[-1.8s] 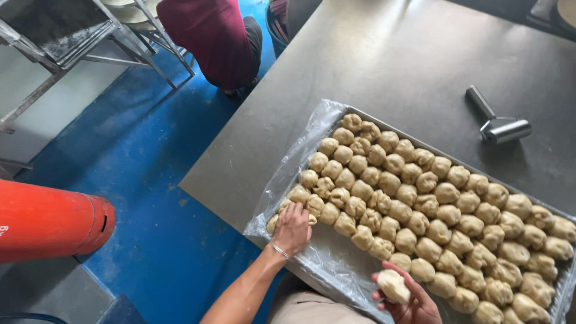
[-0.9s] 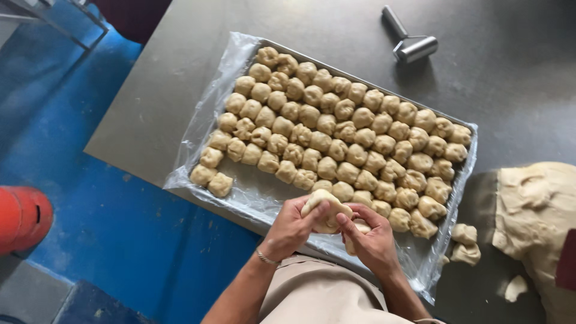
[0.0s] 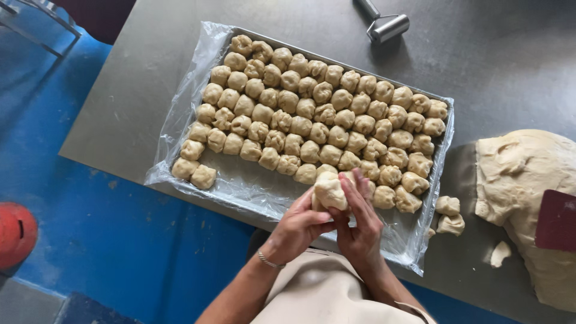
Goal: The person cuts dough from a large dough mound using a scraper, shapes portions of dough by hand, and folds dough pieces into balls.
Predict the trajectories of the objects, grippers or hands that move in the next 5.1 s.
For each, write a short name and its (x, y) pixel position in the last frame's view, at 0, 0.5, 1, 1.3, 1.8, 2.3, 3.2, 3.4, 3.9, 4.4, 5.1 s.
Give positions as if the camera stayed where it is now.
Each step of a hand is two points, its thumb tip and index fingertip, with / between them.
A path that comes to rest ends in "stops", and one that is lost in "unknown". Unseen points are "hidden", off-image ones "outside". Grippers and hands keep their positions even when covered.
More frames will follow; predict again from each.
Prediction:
pale dough portion: (329, 191) (330, 205) (327, 205) (329, 215) (353, 225) (407, 224) outside (560, 323) stops
pale dough portion: (451, 225) (451, 225) (451, 225) (451, 225) (451, 225) (451, 225) (451, 225) (451, 225) (481, 254) (303, 205) (320, 201)
yellowish dough ball: (203, 176) (203, 176) (203, 176) (203, 176) (203, 176) (203, 176) (203, 176) (203, 176) (203, 176) (220, 177) (298, 199)
left hand: (328, 209)/(338, 187) (321, 222)/(332, 196) (331, 218)/(337, 181) (332, 200)/(333, 181) (367, 230)/(373, 196) (410, 195)/(425, 186) (357, 192)/(360, 185) (288, 178)/(290, 171) (190, 183)/(190, 171) (224, 188)/(218, 166) (302, 212)/(310, 202)
right hand: (335, 205)/(347, 178) (336, 223)/(334, 189) (329, 227)/(339, 190) (326, 235)/(354, 198) (367, 240)/(391, 208) (406, 244)/(409, 219) (567, 313)/outside (503, 278)/(533, 284) (484, 252)/(465, 239) (305, 193)/(302, 202) (316, 211)/(331, 189)

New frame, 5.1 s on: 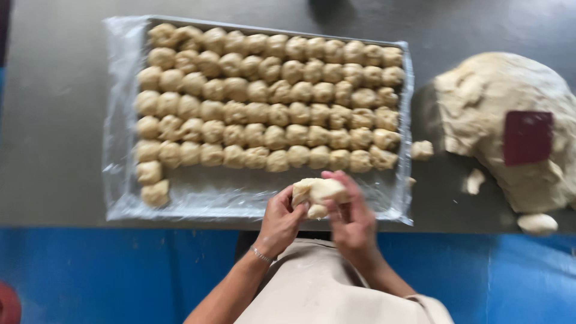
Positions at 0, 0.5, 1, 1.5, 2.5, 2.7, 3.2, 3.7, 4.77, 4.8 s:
pale dough portion: (329, 191) (367, 183) (410, 187) (387, 180) (380, 172) (395, 190) (379, 184) (373, 219) (412, 211) (422, 211)
left hand: (312, 203)/(316, 190) (364, 188)/(358, 168) (391, 197)/(393, 171) (384, 189)/(378, 171) (368, 172)/(368, 154) (383, 191)/(388, 168) (369, 181)/(375, 162) (369, 198)/(368, 183) (414, 194)/(424, 175) (427, 200)/(434, 176)
right hand: (330, 203)/(336, 176) (419, 180)/(422, 165) (403, 201)/(401, 159) (388, 200)/(400, 178) (437, 184)/(447, 165) (398, 196)/(393, 165) (370, 210)/(379, 184) (374, 231)/(384, 206) (396, 226)/(404, 199) (403, 225)/(414, 199)

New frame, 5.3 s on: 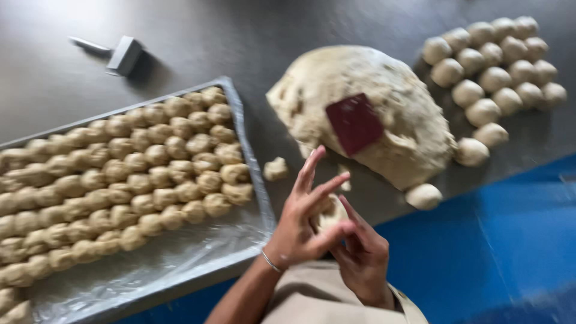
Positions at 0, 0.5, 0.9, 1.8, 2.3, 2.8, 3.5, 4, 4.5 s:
pale dough portion: (329, 214) (517, 131) (549, 114) hidden hidden hidden hidden hidden hidden
pale dough portion: (275, 168) (275, 168) (275, 168) (297, 171) (311, 199) (180, 241) (145, 251) (102, 229) (117, 251)
yellowish dough ball: (18, 314) (18, 314) (18, 314) (18, 314) (18, 314) (44, 291) (89, 264) (98, 245) hidden
left hand: (328, 186)/(339, 170) (388, 161)/(406, 155) (321, 158)/(317, 149) (302, 169)/(289, 162) (190, 244)/(183, 239) (68, 293)/(54, 290) (96, 264)/(104, 254) (109, 245)/(129, 231) (119, 268)/(121, 235)
right hand: (328, 230)/(342, 194) (396, 197)/(415, 169) (529, 131)/(569, 116) unknown

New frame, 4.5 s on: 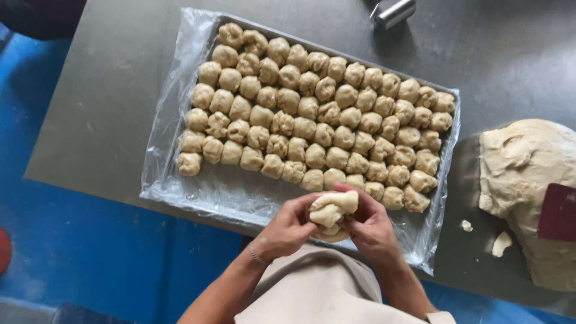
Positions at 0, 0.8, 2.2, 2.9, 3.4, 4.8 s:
pale dough portion: (333, 211) (334, 233) outside hidden hidden hidden
yellowish dough ball: (189, 164) (189, 164) (189, 164) (189, 164) (183, 182) (419, 270)
maroon dough scraper: (558, 212) (558, 212) (558, 212) (558, 212) hidden (542, 299)
left hand: (321, 223)/(335, 195) (338, 201)/(342, 187) outside (273, 217)/(267, 208) (177, 187)/(164, 171) (436, 282)/(429, 271)
right hand: (338, 216)/(338, 181) (347, 253)/(351, 215) outside (482, 240)/(500, 240) unknown

